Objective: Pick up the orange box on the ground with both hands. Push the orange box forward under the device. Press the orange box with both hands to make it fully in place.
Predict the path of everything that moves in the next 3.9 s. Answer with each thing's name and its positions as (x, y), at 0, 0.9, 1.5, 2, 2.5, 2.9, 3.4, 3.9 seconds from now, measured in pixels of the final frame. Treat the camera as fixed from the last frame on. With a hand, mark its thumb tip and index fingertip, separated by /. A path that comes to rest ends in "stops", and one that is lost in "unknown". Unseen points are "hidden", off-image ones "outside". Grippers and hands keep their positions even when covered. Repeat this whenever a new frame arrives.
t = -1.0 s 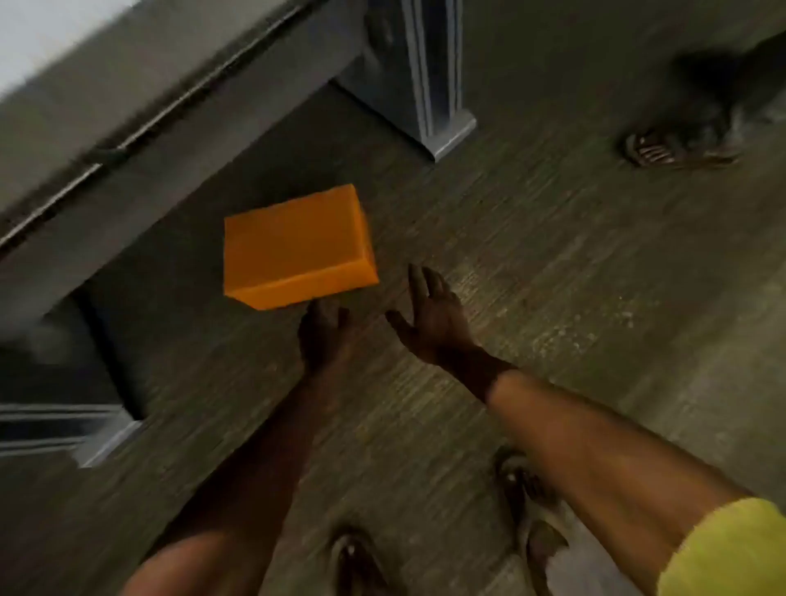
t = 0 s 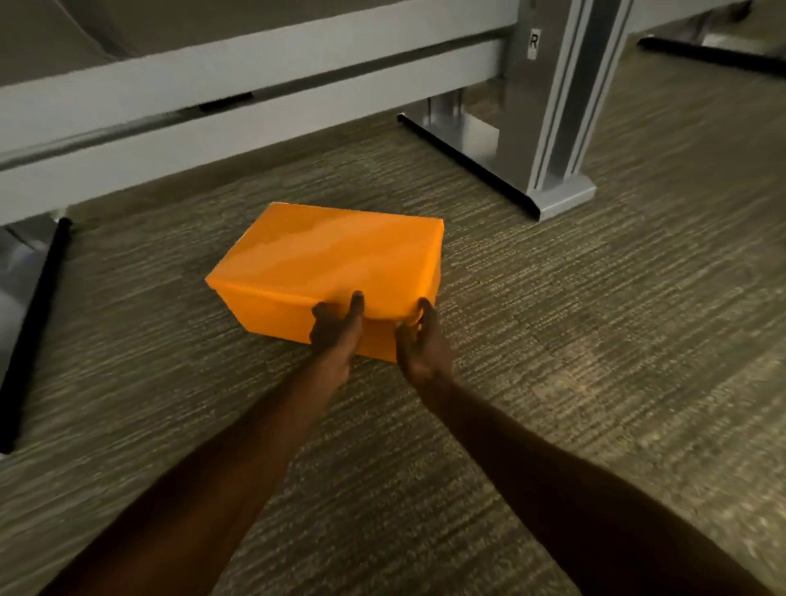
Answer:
orange box with lid: (329, 275) (311, 307) (191, 353) (80, 409) (66, 416) (5, 451) (7, 431) (11, 411)
left hand: (357, 291)/(322, 306) (267, 354)/(255, 328) (123, 440)/(83, 410) outside outside outside outside outside
right hand: (398, 324)/(424, 302) (363, 315)/(392, 304) (226, 375)/(252, 351) (115, 452)/(151, 417) (83, 456)/(141, 406) (22, 505)/(87, 438) (17, 493)/(51, 412) (34, 505)/(6, 432)

